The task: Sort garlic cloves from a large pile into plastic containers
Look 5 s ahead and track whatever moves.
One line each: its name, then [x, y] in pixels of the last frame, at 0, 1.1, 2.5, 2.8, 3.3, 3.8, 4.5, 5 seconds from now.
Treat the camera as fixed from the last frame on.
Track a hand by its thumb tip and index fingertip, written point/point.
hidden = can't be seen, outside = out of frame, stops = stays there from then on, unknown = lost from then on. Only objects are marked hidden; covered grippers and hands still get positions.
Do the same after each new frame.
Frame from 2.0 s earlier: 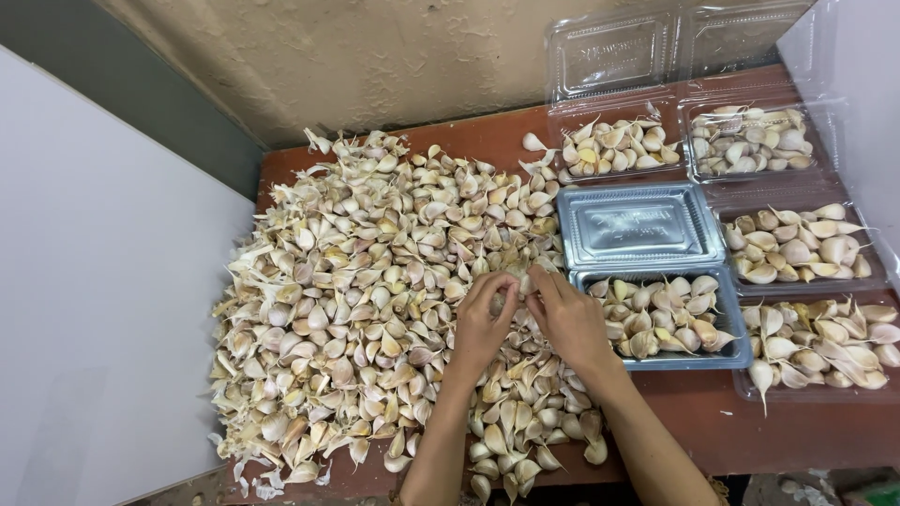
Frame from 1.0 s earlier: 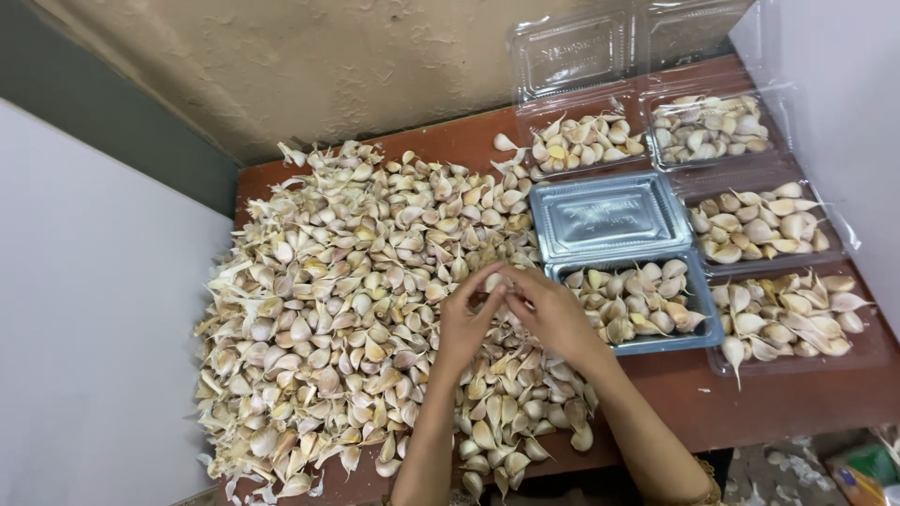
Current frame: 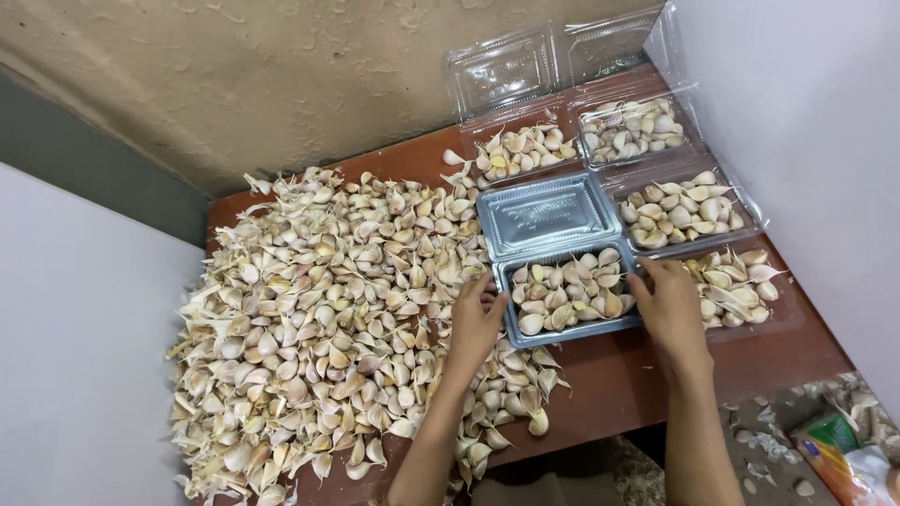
clear plastic clamshell container filled with garlic: [568, 291] [569, 289] [570, 286] [573, 287] [574, 288] [571, 289] [559, 283] [574, 257]
left hand: [507, 296]/[493, 276] [500, 284]/[490, 265] [508, 287]/[492, 250] [514, 284]/[499, 248] [524, 260]/[534, 259] [489, 260]/[505, 259] [491, 254]/[478, 255] [506, 242]/[493, 220]
right hand: [632, 279]/[636, 262] [627, 273]/[634, 261] [632, 266]/[638, 236] [632, 270]/[640, 238] [630, 270]/[643, 239] [625, 262]/[623, 244] [627, 266]/[626, 237] [644, 234]/[647, 204]

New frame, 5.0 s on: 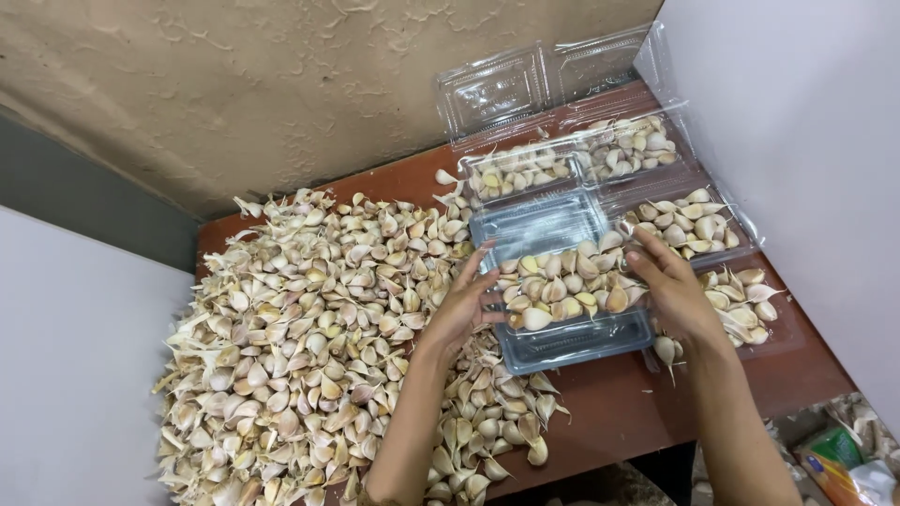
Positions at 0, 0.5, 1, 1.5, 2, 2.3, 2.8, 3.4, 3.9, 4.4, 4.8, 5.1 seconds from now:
clear plastic clamshell container filled with garlic: [567, 281] [623, 156] [635, 131] [633, 150] stops
left hand: [497, 268]/[485, 244] [562, 167]/[541, 136] [580, 132]/[563, 112] [589, 151]/[570, 139] [453, 139]/[462, 121] [370, 265]/[377, 247] [412, 340]/[417, 317] [400, 355]/[405, 331] [392, 390]/[398, 374] [430, 406]/[395, 351] [423, 365]/[403, 320] [399, 306]/[400, 289]
right hand: [637, 256]/[639, 226] [684, 124]/[680, 112] [700, 127]/[704, 103] [695, 155]/[701, 131] [681, 144]/[675, 116] [507, 254]/[494, 240] [433, 340]/[419, 332] outside [404, 466]/[394, 477] [435, 379]/[419, 333] [425, 354]/[417, 314] [431, 304]/[419, 285]

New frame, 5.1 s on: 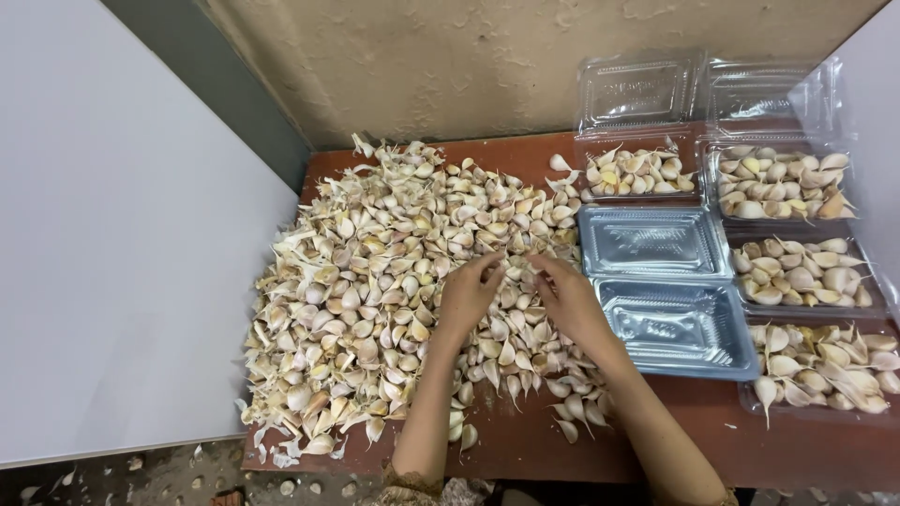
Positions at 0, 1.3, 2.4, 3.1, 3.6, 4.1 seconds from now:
pale garlic clove: hidden [529, 268] [545, 270] [576, 295] [624, 305] [644, 317]
pale garlic clove: hidden [558, 267] [576, 276] [614, 283] [628, 295] [661, 314]
left hand: [506, 275]/[509, 260] [516, 267]/[530, 252] [541, 274]/[546, 259] [576, 293]/[575, 281] [599, 306]/[598, 288] [514, 316]/[518, 290]
right hand: [535, 282]/[527, 260] [568, 270]/[555, 255] [555, 275]/[555, 260] [590, 286]/[581, 279] [621, 274]/[607, 264] [551, 302]/[534, 287]

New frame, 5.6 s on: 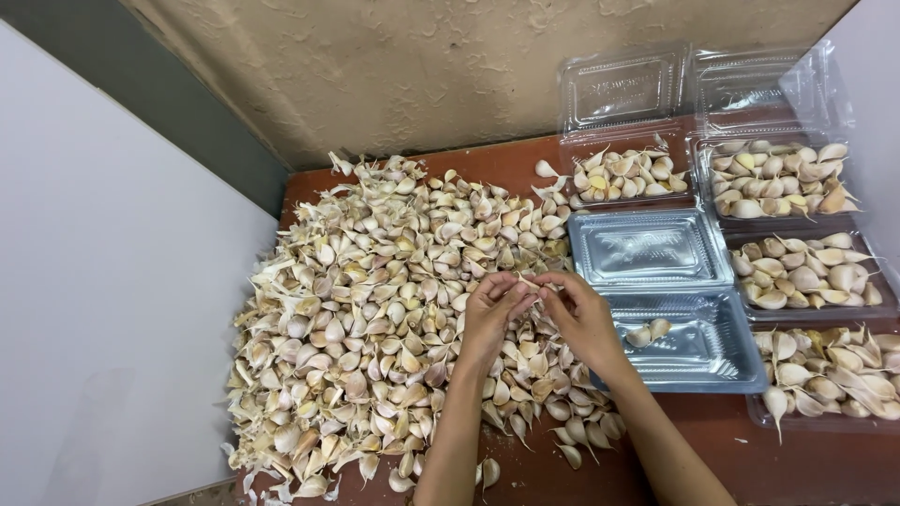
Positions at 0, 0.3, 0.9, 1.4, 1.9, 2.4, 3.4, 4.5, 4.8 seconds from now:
right hand: [543, 291]/[536, 280] [540, 292]/[540, 284] [542, 293]/[543, 291] [534, 295]/[537, 292] [536, 280]/[535, 268] [531, 272]/[520, 253] [537, 280]/[529, 275] [535, 276]/[527, 267] [536, 270]/[527, 262]

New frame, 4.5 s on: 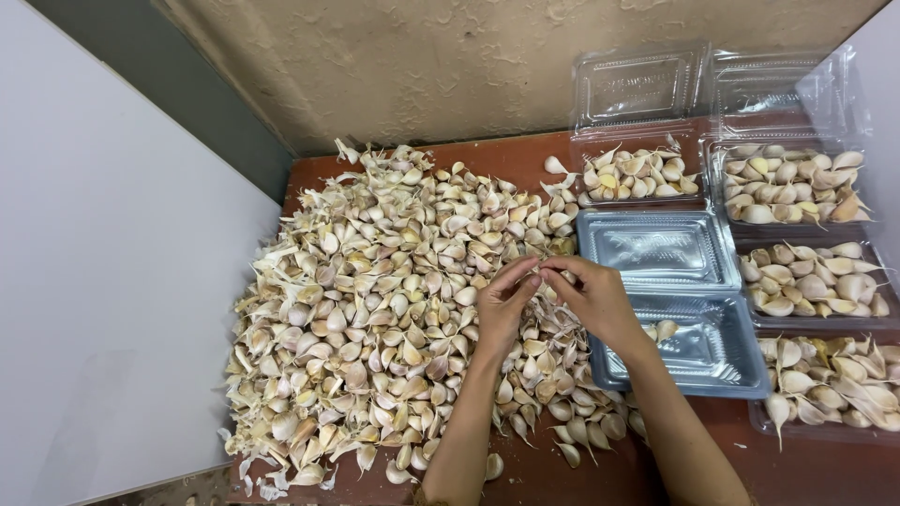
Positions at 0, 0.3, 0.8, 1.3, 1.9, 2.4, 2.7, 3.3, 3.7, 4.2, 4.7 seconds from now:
pale garlic clove: hidden hidden hidden hidden hidden [533, 288] [545, 270] [532, 275] [542, 271] [541, 279] [512, 274]
left hand: [541, 280]/[534, 260] [542, 282]/[537, 262] [549, 284]/[540, 258] [529, 274]/[528, 262] [513, 273]/[523, 270] [518, 274]/[531, 258] [543, 282]/[533, 267] [517, 275]/[524, 272] [528, 275]/[539, 277] [541, 284]/[540, 260] [498, 272]/[508, 262]
right hand: [547, 275]/[539, 266] [548, 269]/[539, 261] [550, 272]/[547, 265] [545, 281]/[538, 264] [529, 286]/[518, 264] [542, 278]/[532, 276] [561, 264]/[553, 259] [543, 268]/[533, 261] [554, 264]/[542, 256] [548, 265]/[542, 265] [564, 260]/[539, 252]

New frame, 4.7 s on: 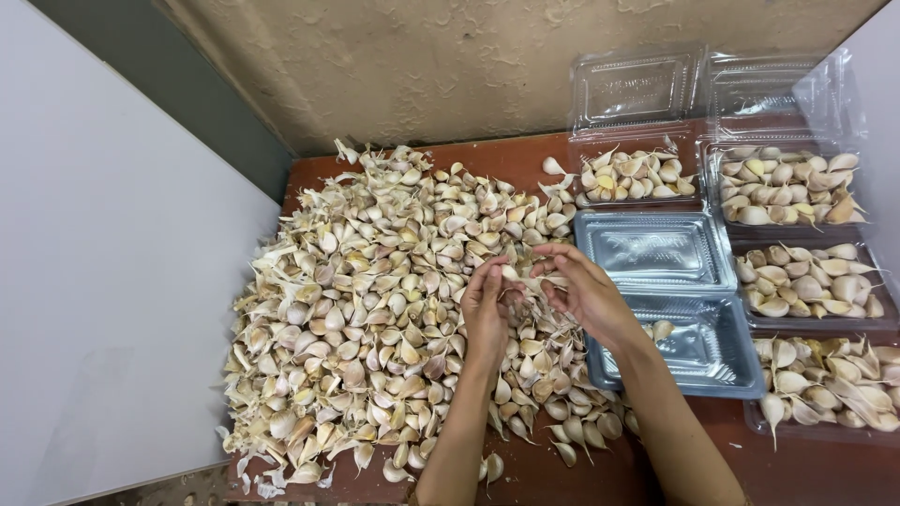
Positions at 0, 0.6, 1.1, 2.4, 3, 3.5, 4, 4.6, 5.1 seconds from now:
pale garlic clove: [509, 273] [534, 280] [543, 281] [635, 350] stops
pale garlic clove: hidden hidden hidden hidden hidden hidden [510, 277] [490, 274] [494, 272]
left hand: [495, 271]/[505, 261] [542, 285]/[539, 271] [540, 286]/[543, 279] [551, 302]/[565, 282] [521, 300]/[522, 269] [513, 301]/[516, 270] [502, 276]/[509, 266] [492, 283]/[491, 261] [489, 275]/[492, 260]
right hand: [560, 259]/[535, 251] [550, 269]/[531, 246] [553, 285]/[531, 246] [611, 274]/[602, 271] [547, 309]/[540, 282] [527, 311]/[515, 289] [535, 296]/[527, 284] [518, 311]/[515, 304] [520, 307]/[514, 295]

